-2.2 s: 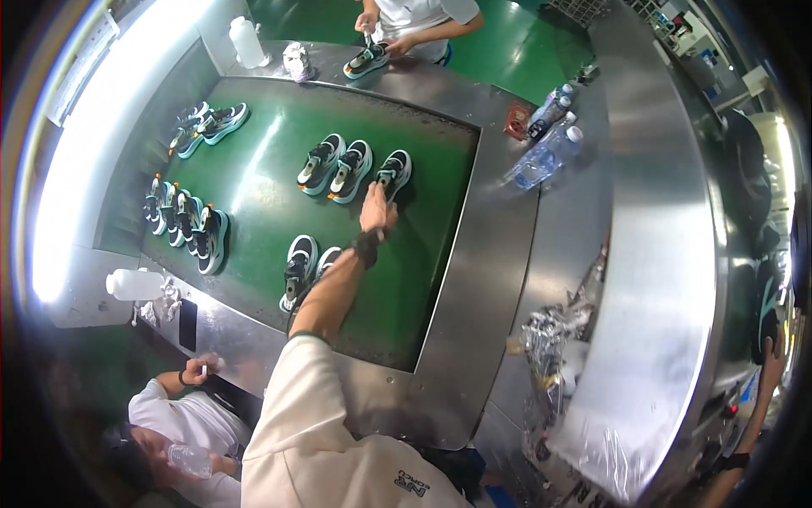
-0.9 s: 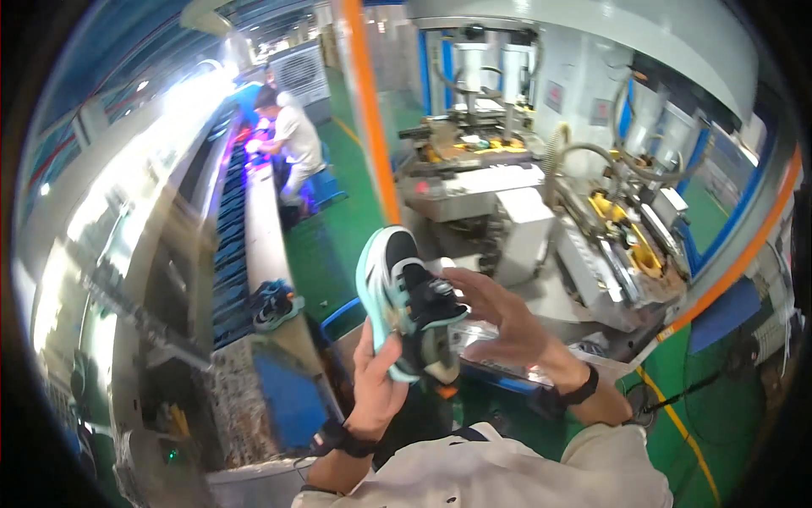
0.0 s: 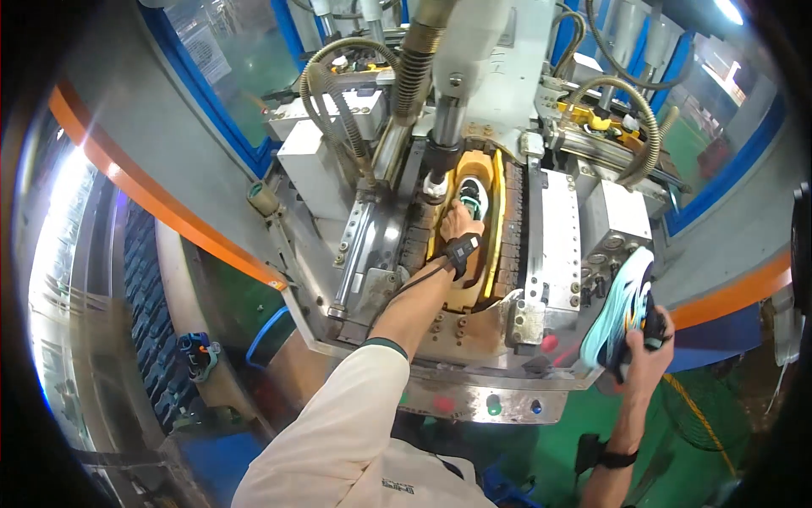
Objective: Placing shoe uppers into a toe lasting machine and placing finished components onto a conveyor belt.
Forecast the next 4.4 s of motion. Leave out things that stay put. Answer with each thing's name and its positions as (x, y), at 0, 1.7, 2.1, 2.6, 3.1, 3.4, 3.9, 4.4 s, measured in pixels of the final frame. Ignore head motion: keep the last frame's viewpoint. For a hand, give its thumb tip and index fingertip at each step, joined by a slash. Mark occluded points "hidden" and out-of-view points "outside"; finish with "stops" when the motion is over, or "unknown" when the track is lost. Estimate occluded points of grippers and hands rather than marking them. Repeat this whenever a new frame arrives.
black and mint sneaker: (624, 315) (424, 221) (424, 221) (424, 221) hidden hidden hidden hidden
black and mint sneaker: (471, 203) (274, 404) (276, 412) (278, 424) outside outside outside outside
left hand: (478, 222)/(455, 206) (273, 429)/(273, 423) (274, 436)/(276, 428) (285, 443)/(286, 434) (302, 503)/(299, 495) outside outside unknown
right hand: (636, 333)/(656, 307) (372, 380)/(365, 371) (375, 380)/(369, 369) (497, 45)/(510, 15) (292, 199)/(291, 184) (218, 346)/(209, 332) (98, 365)/(92, 358) (175, 383)/(173, 381)

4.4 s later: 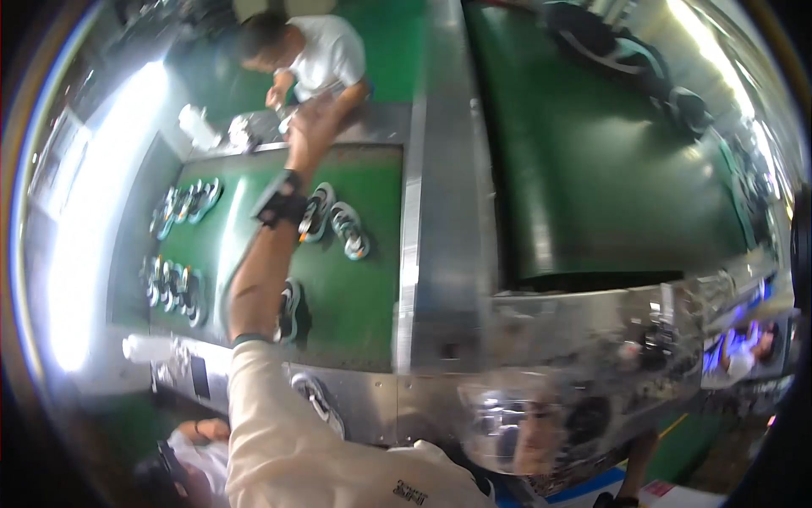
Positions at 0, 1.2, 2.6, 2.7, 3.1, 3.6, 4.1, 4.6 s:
black and mint sneaker: (742, 193) (585, 403) outside hidden hidden outside outside outside
left hand: (344, 117)/(335, 99) (583, 436)/(643, 418) outside outside outside outside outside outside
right hand: (646, 431)/(648, 425) (621, 465)/(653, 435) outside unknown

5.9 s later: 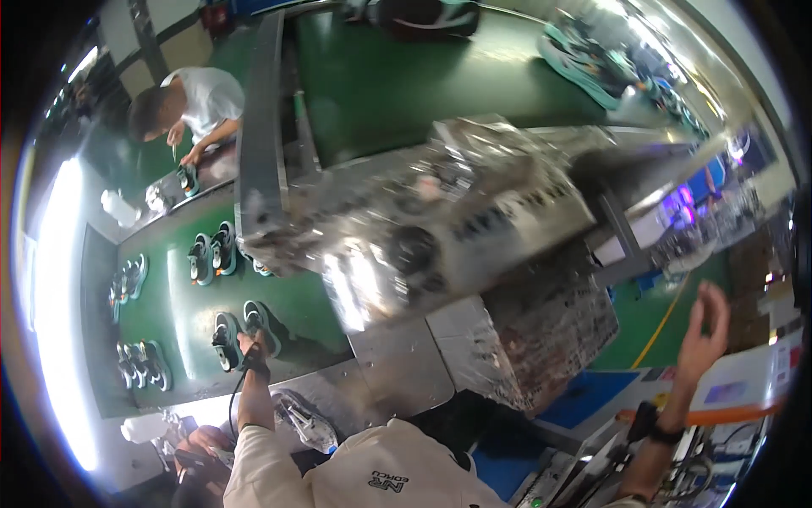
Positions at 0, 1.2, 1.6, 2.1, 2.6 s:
black and mint sneaker: (587, 65) (657, 79) (674, 407) outside outside
left hand: (265, 326)/(250, 327) (372, 350)/(394, 345) (644, 449)/(664, 374) outside outside
right hand: (700, 307)/(708, 289) (659, 98)/(670, 84) (682, 448)/(693, 423) outside outside

